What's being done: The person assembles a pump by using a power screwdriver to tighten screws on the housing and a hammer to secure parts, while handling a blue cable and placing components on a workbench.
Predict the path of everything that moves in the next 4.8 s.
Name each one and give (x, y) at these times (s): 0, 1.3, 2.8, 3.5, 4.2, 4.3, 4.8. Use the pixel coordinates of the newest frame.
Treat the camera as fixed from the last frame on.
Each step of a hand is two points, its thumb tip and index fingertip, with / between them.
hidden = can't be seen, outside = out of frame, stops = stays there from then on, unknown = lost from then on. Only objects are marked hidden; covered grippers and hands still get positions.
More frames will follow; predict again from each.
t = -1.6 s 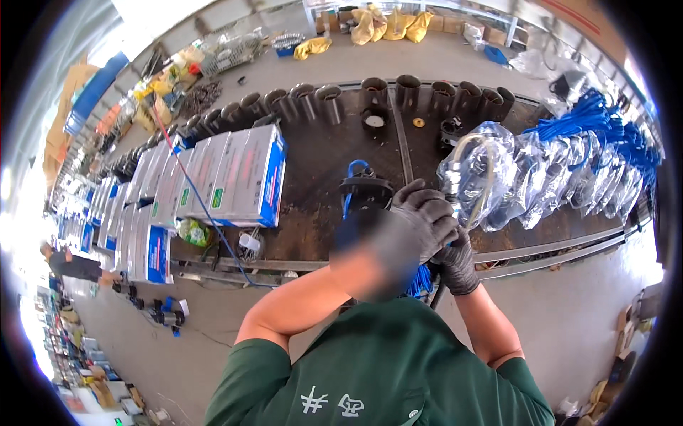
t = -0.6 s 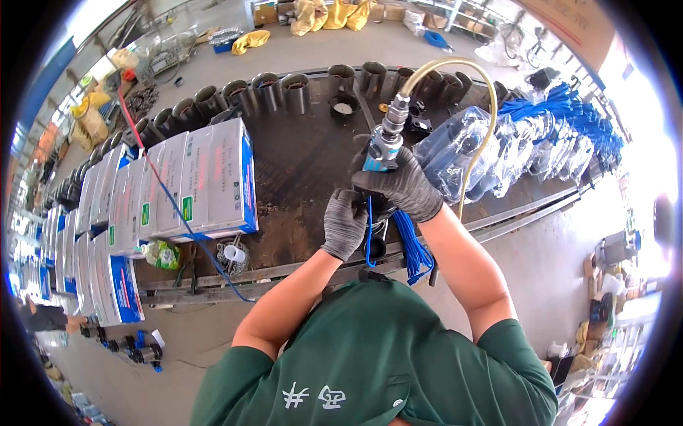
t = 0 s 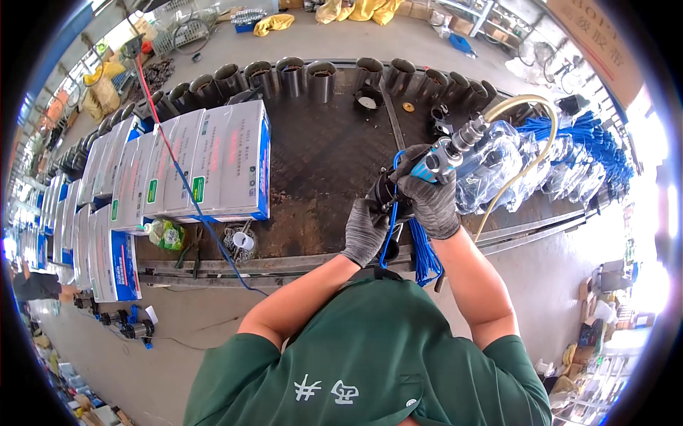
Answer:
black and steel pump: (388, 202) (405, 194) (369, 212) (402, 200) (418, 228) (402, 230) (408, 236)
pneumatic screwdriver: (440, 160) (435, 107) (395, 93) (518, 173) (438, 167) (431, 180) (423, 162)
left hand: (384, 217)/(375, 207) (396, 194)/(378, 167) (359, 173)/(358, 155) (378, 182)/(376, 164) (405, 209)/(404, 188) (387, 208)/(380, 189) (399, 217)/(398, 184)
right hand: (401, 182)/(411, 152) (404, 122)/(413, 102) (387, 103)/(383, 94) (487, 174)/(500, 145) (439, 208)/(426, 180) (437, 217)/(425, 195) (424, 195)/(417, 168)

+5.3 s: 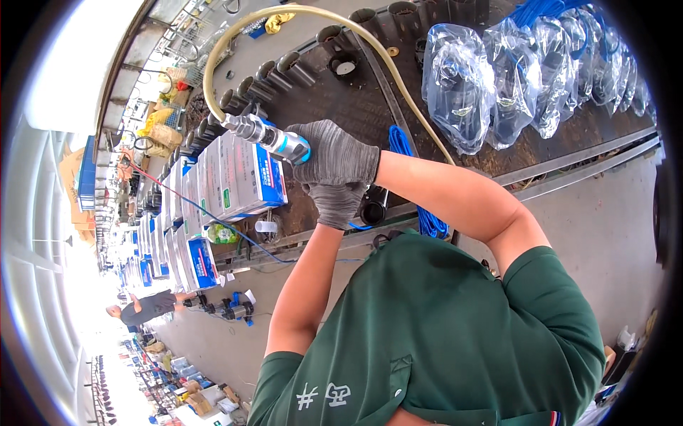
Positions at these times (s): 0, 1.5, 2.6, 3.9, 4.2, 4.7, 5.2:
black and steel pump: (371, 200) (347, 167) (340, 153) (337, 153) (341, 165) (339, 163) (351, 171)
pneumatic screwdriver: (284, 145) (295, 84) (333, 65) (301, 85) (305, 80) (294, 79) (460, 65)
left hand: (367, 179)/(341, 152) (370, 173)/(343, 156) (376, 164)/(354, 142) (370, 172)/(356, 153) (370, 172)/(350, 155) (368, 174)/(343, 155) (336, 134)/(319, 111)
right hand: (296, 176)/(283, 146) (305, 125)/(291, 103) (334, 82)/(323, 67) (310, 121)/(294, 96) (309, 94)/(302, 86) (299, 113)/(292, 91) (400, 69)/(427, 26)

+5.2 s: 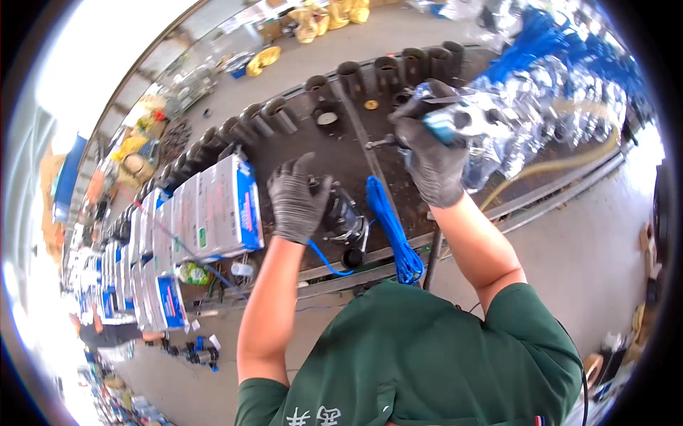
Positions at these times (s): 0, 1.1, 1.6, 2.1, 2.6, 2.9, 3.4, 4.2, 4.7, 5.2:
black and steel pump: (339, 216) (345, 224) (347, 221) (323, 222) (322, 220) (318, 222) (289, 229) (302, 241) (280, 268) (280, 268)
pneumatic screwdriver: (448, 122) (516, 210) (519, 212) (519, 212) (519, 212) (519, 212) (519, 212) hidden hidden hidden
left hand: (327, 181)/(313, 158) (313, 190)/(301, 193) (315, 195)/(307, 190) (296, 209)/(301, 200) (309, 208)/(313, 200) (313, 206)/(314, 199) (300, 189)/(296, 179) (246, 191)/(233, 184) (306, 214)/(297, 211) (292, 229)/(283, 221)
right hand: (401, 125)/(424, 89) (493, 220)/(499, 217) (424, 259)/(429, 243) (436, 258)/(444, 254) (452, 261)/(462, 259) (407, 237)/(409, 225) (355, 230)/(354, 221) (361, 191)/(362, 185) (336, 208)/(326, 198) (352, 163)/(345, 158)

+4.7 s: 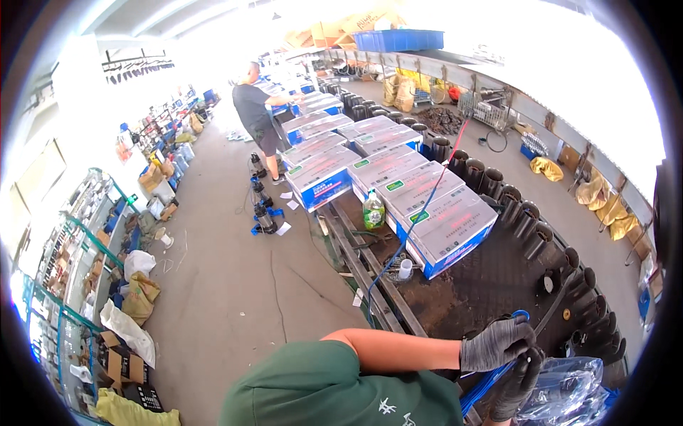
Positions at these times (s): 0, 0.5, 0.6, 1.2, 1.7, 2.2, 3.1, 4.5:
black and steel pump: (493, 357) (493, 357) (497, 351) (497, 347) (497, 351) (507, 350) (498, 350) (498, 350)
bunch of long screws: hidden hidden hidden hidden hidden hidden (467, 340) (428, 284)
left hand: (524, 346)/(529, 340) (484, 320)/(490, 311) (478, 326)/(485, 316) (476, 336)/(483, 327) (484, 336)/(489, 330) (506, 323)/(513, 314) (518, 303)/(528, 284) (400, 298)/(413, 284)
right hand: (526, 360)/(529, 347) (539, 340)/(539, 331) (533, 335)/(532, 327) (519, 338)/(522, 331) (512, 357)/(520, 352) (532, 352)/(536, 347) (537, 305)/(521, 291) (450, 401)/(478, 404)

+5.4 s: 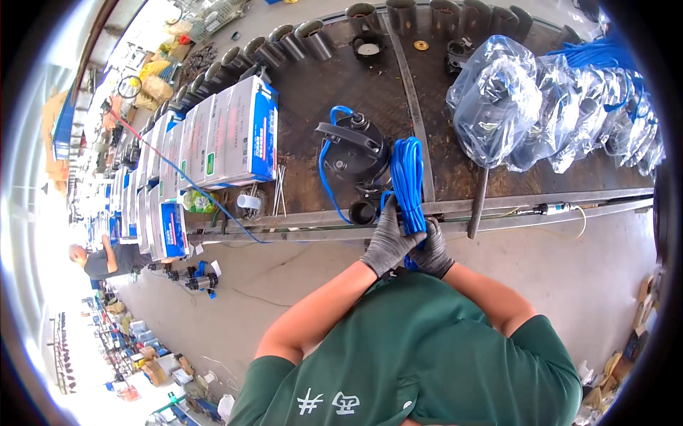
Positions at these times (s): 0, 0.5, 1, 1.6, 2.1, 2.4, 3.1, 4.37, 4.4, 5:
black and steel pump: (357, 160) (357, 160) (357, 160) (365, 166) (363, 136) (357, 135) (346, 195) (354, 190) (354, 188) (362, 187)
coiled blue cable: (408, 190) (339, 247) (284, 160) (313, 140) stops
hammer: (479, 198) (479, 198) (479, 198) (483, 201) (480, 196) (479, 205) (479, 205) (484, 207) (484, 206) (425, 180)
left hand: (423, 237)/(401, 192) (328, 281)/(319, 248) (289, 161)/(259, 141) (354, 130)/(359, 113) (335, 90)/(337, 85) (315, 100)/(315, 98) (272, 208)/(278, 204) (330, 213)/(322, 181) (330, 211)/(322, 179) (333, 209)/(326, 173)
right hand: (406, 244)/(413, 225) (434, 232)/(434, 219) (457, 218)/(460, 206) (477, 199)/(489, 186) (463, 207)/(477, 192) (401, 179)/(387, 185) (387, 207)/(397, 194) (479, 203)/(489, 195) (480, 202)/(489, 195) (438, 193)/(436, 176)

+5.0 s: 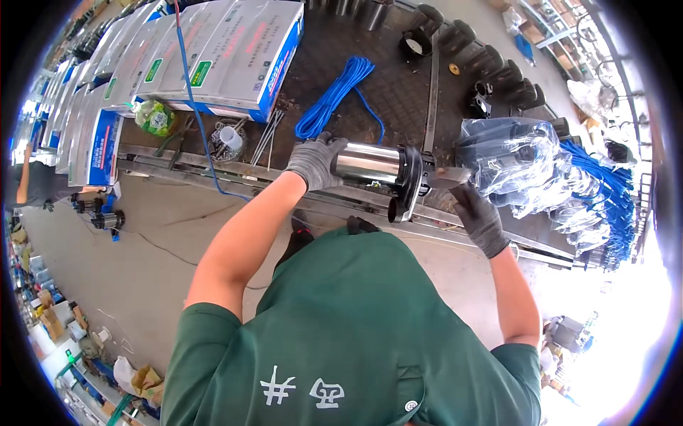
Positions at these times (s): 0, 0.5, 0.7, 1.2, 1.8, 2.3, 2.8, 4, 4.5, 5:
black and steel pump: (374, 168) (378, 166) (377, 167) (381, 169) (383, 169) (383, 169) (382, 183) stops
hammer: (461, 192) (427, 182) (399, 174) (392, 182) (423, 181) (433, 186) (414, 154) (430, 172) (424, 156) (423, 153)
left hand: (337, 180)/(342, 139) (341, 180)/(346, 142) (341, 178)/(344, 141) (342, 181)/(346, 145) (342, 182)/(347, 147) (343, 184)/(346, 147) (343, 198)/(352, 165) (343, 194)/(351, 159) (340, 198)/(348, 162) (338, 200)/(348, 163)
right hand: (459, 204)/(464, 191) (433, 188)/(431, 173) (418, 180)/(402, 160) (404, 184)/(392, 169) (420, 180)/(406, 176) (439, 189)/(440, 183) (422, 161)/(429, 155) (436, 179)/(439, 170) (434, 161)/(436, 155) (433, 159)/(440, 152)

